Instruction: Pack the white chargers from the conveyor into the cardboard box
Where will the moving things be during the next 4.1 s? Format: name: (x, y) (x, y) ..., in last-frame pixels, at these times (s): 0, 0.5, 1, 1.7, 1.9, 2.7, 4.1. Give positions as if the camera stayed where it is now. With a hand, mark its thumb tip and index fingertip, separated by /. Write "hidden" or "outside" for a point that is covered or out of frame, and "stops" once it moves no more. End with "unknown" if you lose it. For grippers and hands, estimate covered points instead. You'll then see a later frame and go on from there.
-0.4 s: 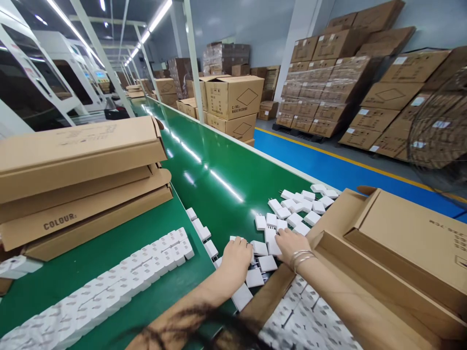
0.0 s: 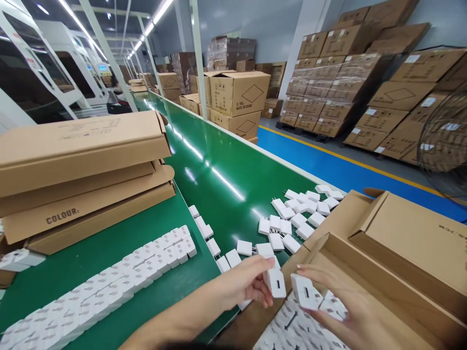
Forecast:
bunch of white chargers: (272, 272) (290, 315) (287, 315) (272, 292) (281, 301) (318, 264) hidden
bunch of white chargers: (306, 293) (311, 321) (315, 326) (311, 332) (312, 331) (327, 279) hidden
left hand: (275, 257)/(272, 272) (292, 277)/(296, 316) (287, 295)/(287, 293) (297, 324)/(276, 286) outside/(278, 292) (321, 272)/(325, 262) (256, 221)/(265, 216)
right hand: (304, 301)/(295, 275) (308, 328)/(302, 294) (310, 336)/(301, 300) (309, 344)/(300, 305) (307, 344)/(298, 308) (322, 281)/(326, 279) (281, 193)/(283, 186)

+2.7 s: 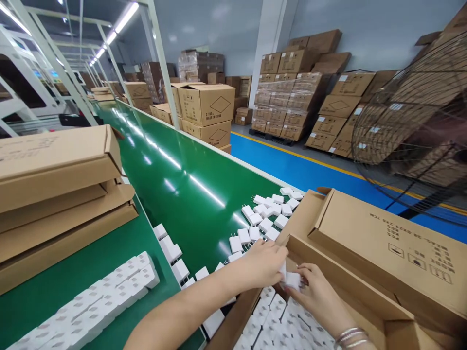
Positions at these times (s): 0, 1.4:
left hand: (284, 278)/(287, 266) (227, 233)/(235, 226)
right hand: (289, 285)/(292, 281) (252, 200)/(254, 193)

